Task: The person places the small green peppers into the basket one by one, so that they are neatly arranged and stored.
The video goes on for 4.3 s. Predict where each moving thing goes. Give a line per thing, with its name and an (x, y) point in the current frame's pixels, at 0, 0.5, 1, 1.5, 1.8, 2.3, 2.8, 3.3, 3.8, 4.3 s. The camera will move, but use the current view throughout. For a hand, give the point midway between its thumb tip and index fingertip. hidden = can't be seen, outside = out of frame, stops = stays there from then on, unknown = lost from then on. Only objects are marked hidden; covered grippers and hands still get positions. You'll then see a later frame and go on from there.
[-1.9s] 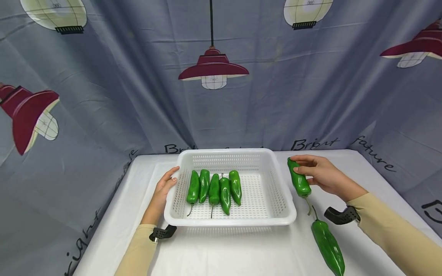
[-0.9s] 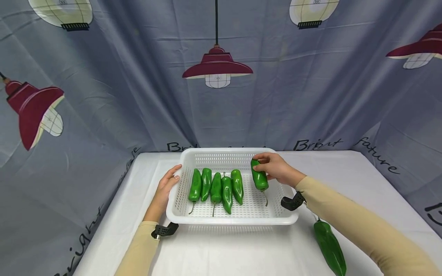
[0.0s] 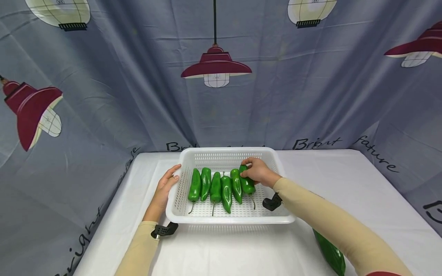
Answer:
right hand: (245, 170) (247, 174) (247, 176) (246, 178) (244, 178) (244, 177) (244, 176) (254, 172) (269, 165) (300, 174)

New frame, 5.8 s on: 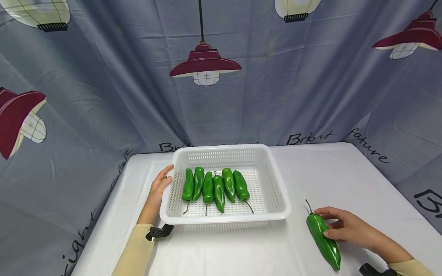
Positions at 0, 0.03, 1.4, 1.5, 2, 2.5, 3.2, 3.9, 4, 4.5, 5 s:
plump green pepper: (324, 240) (324, 240) (318, 228) (318, 220) (300, 181) (272, 171) (257, 176) (252, 182) (252, 182) (253, 188) (251, 189)
right hand: (324, 224) (323, 224) (313, 212) (313, 204) (297, 166) (269, 158) (253, 165) (248, 172) (248, 172) (250, 178) (249, 178)

